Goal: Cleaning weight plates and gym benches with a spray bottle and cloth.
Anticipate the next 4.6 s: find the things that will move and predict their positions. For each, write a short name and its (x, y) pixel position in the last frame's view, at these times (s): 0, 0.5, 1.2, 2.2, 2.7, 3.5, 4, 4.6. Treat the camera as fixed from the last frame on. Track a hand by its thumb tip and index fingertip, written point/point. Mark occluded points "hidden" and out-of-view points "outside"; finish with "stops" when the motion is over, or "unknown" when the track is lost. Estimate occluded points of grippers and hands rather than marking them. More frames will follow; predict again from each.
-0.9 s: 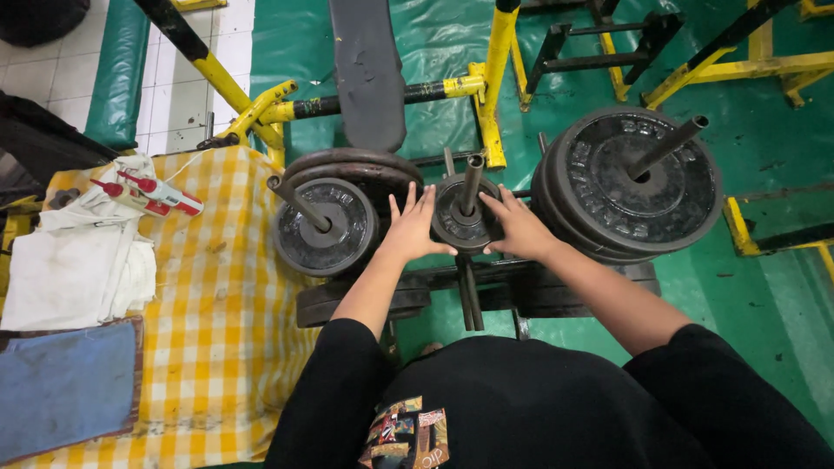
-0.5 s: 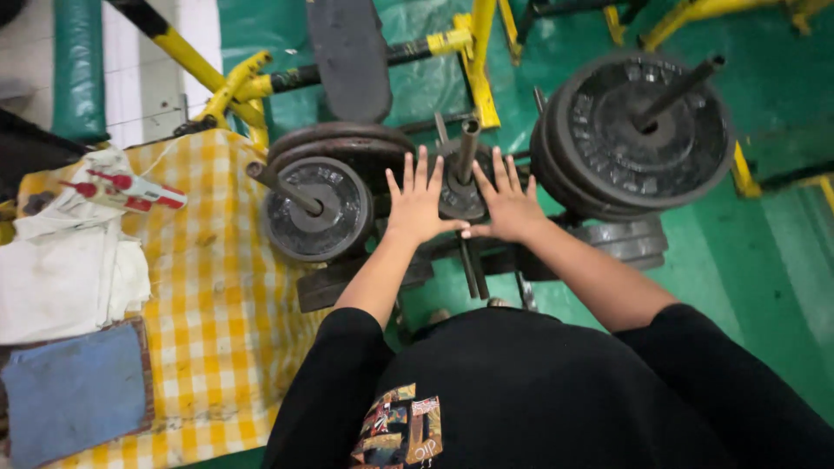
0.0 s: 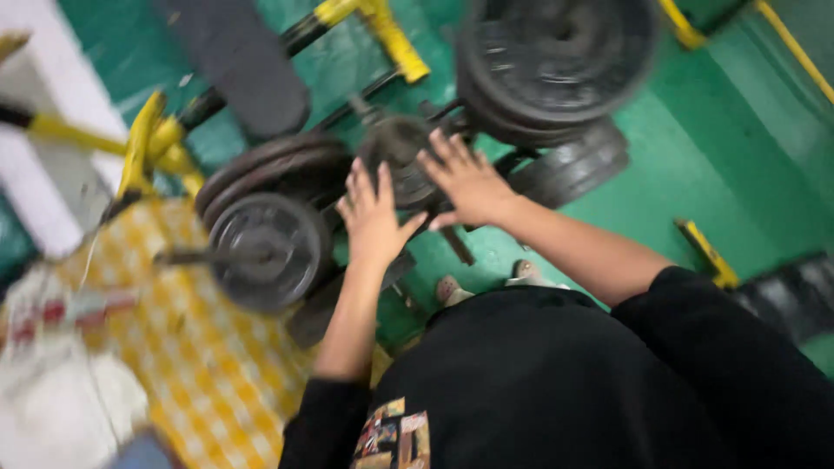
left hand: (426, 220)/(381, 165) (615, 227)/(611, 180) outside outside outside outside outside outside
right hand: (435, 230)/(421, 154) (609, 204)/(602, 154) outside outside outside outside outside outside

